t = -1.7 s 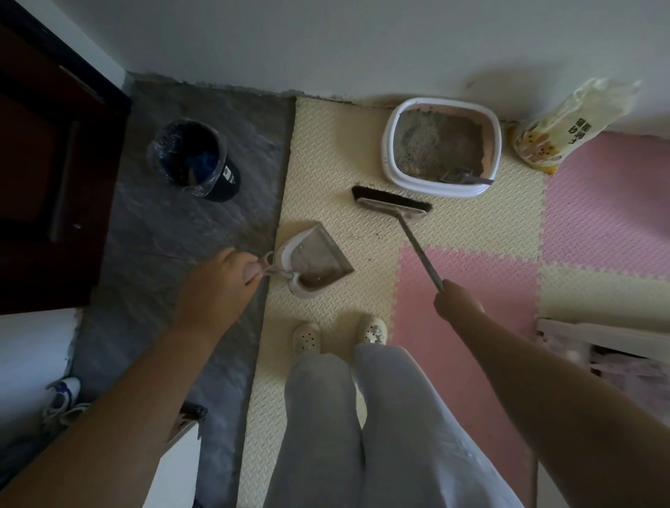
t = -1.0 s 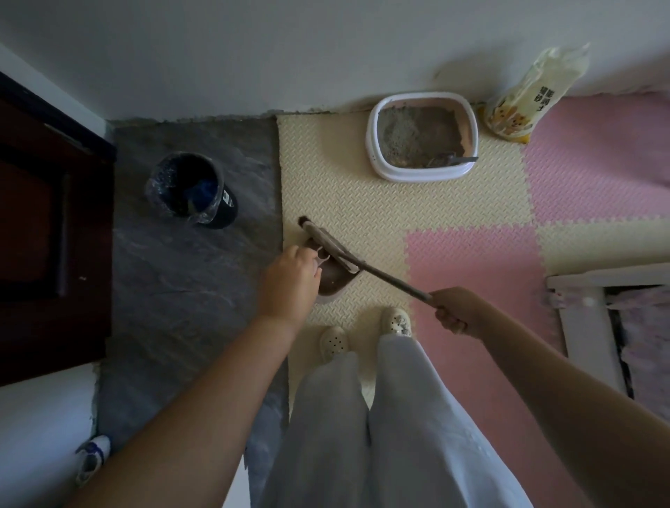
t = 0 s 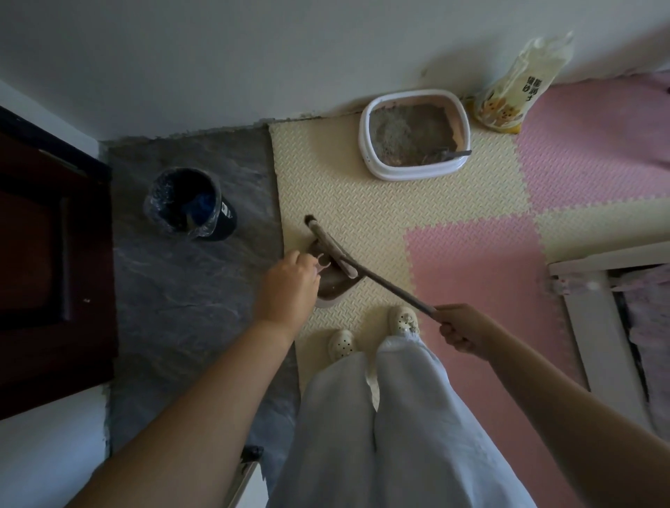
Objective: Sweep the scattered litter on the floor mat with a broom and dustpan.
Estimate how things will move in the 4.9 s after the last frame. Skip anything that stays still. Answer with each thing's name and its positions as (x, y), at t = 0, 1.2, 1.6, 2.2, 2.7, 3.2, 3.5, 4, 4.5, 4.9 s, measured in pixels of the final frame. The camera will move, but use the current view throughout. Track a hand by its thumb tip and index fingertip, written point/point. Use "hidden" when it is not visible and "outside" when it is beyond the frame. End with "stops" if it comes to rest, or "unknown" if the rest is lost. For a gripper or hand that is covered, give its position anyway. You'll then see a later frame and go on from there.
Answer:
long-handled broom with black bristles: (332, 247) (329, 229) (354, 193) (395, 262) (428, 277) (398, 263) (403, 313) (389, 305) (381, 291) (401, 352)
pink long-handled dustpan: (333, 277) (333, 273) (367, 271) (442, 344) (457, 357) (443, 345) (441, 355) (454, 368) (446, 371) (453, 376)
left hand: (314, 286)/(310, 276) (304, 293)/(298, 287) (348, 326)/(341, 331) (466, 444)/(430, 451) (466, 455)/(451, 458) (435, 405)/(427, 403) (430, 402)/(427, 413) (442, 407)/(439, 414) (432, 403)/(424, 416) (434, 398)/(426, 408)
right hand: (434, 317)/(428, 317) (480, 297)/(468, 299) (453, 223)/(453, 232) (495, 261)/(482, 258) (551, 227)/(560, 230) (498, 276)/(494, 282) (516, 299)/(524, 305) (533, 262)/(535, 272) (471, 284)/(476, 291) (521, 292)/(535, 289)

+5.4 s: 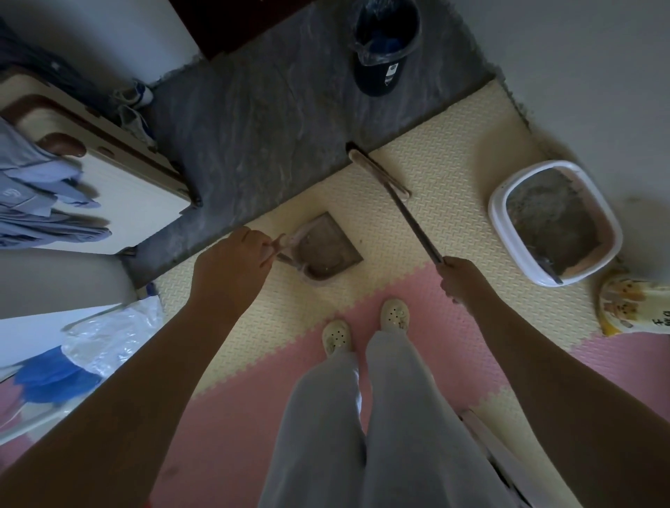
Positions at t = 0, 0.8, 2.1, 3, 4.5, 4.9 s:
long-handled broom with black bristles: (379, 173) (294, 232) (358, 219) (573, 239) (589, 252) (552, 240)
pink long-handled dustpan: (322, 247) (299, 261) (333, 268) (496, 187) (501, 171) (487, 149)
left hand: (274, 252)/(258, 255) (262, 257)/(251, 260) (261, 264)/(255, 264) (435, 168)/(423, 159) (443, 124)/(426, 122) (440, 112)/(426, 113)
right hand: (440, 269)/(434, 275) (423, 329)/(420, 335) (459, 355)/(448, 355) (580, 294)/(593, 289) (604, 260)/(586, 270) (581, 236)/(562, 243)

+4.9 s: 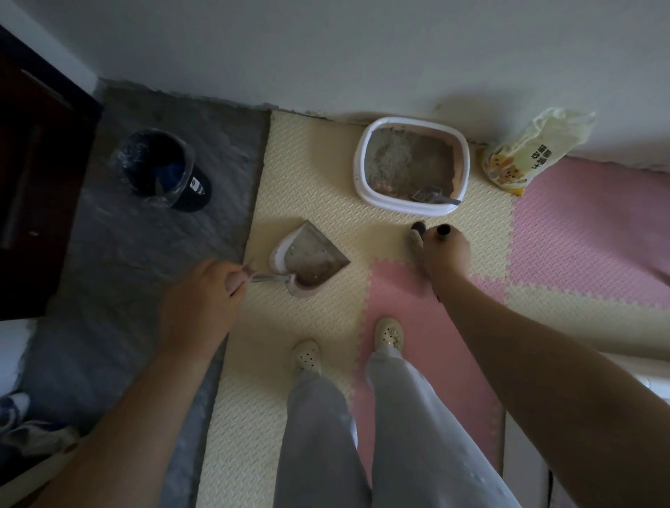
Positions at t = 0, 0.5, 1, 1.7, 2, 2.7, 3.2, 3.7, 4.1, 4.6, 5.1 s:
long-handled broom with black bristles: (421, 249) (325, 245) (266, 296) (265, 275) (216, 324) (201, 236) (130, 109) (15, 30) outside outside outside
pink long-handled dustpan: (310, 258) (248, 280) (228, 296) (217, 304) (203, 311) (102, 298) outside outside outside outside outside
left hand: (247, 277)/(238, 285) (197, 294)/(190, 298) (202, 276)/(198, 272) (182, 296)/(171, 292) (166, 304)/(160, 299) outside outside outside outside outside outside
right hand: (434, 230)/(429, 245) (331, 283)/(325, 289) (363, 304)/(359, 312) (307, 307)/(301, 316) (297, 328)/(298, 337) (273, 200)/(269, 218) outside/(174, 5) outside outside outside outside

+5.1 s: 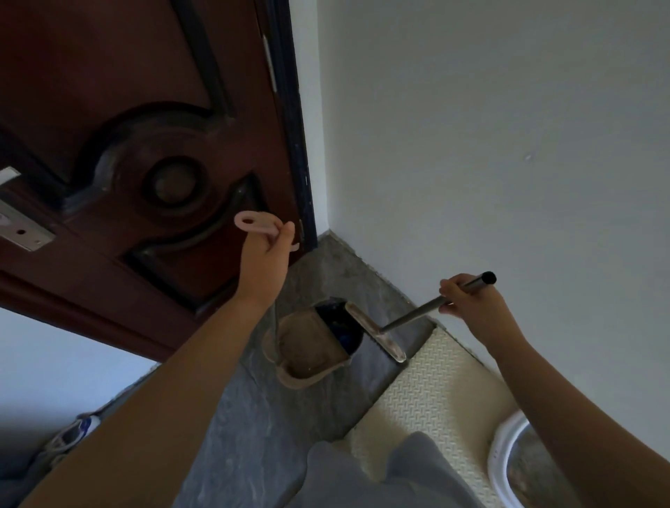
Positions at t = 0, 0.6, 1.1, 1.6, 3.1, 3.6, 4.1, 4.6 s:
long-handled broom with black bristles: (376, 332) (405, 329) (444, 324) (473, 326) (499, 337) (509, 343) (507, 349) (516, 357)
pink long-handled dustpan: (306, 347) (337, 327) (346, 277) (379, 275) (427, 287) (425, 299) (428, 301) (421, 299)
left hand: (290, 226)/(291, 242) (364, 193)/(340, 218) (434, 233)/(422, 250) (460, 246)/(454, 256) (501, 274)/(509, 281) (506, 300)/(508, 307) (517, 312)/(515, 317) (522, 332)/(520, 336)
right hand: (440, 283)/(439, 297) (477, 283)/(478, 295) (480, 270)/(485, 288) (494, 278)/(495, 291) (511, 288)/(514, 304) (516, 292)/(517, 306) (514, 291)/(513, 303) (518, 292)/(519, 305)

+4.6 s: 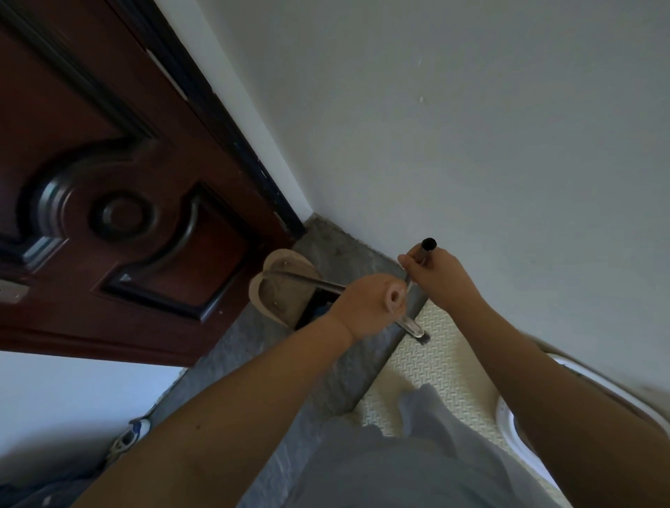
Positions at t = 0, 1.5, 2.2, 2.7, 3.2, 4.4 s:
long-handled broom with black bristles: (406, 324) (246, 231) (244, 180) (255, 169) (262, 175) (257, 187)
pink long-handled dustpan: (285, 288) (152, 205) (222, 176) (241, 163) (251, 168) (241, 176)
left hand: (402, 298)/(393, 304) (106, 70)/(89, 86) (208, 107)/(207, 116) (229, 125)/(223, 134) (240, 142)/(237, 148) (224, 157)/(222, 150)
right hand: (401, 256)/(408, 268) (249, 164)/(247, 158) (252, 145)/(253, 140) (250, 146)/(252, 145) (256, 157)/(260, 157) (235, 167)/(243, 171)

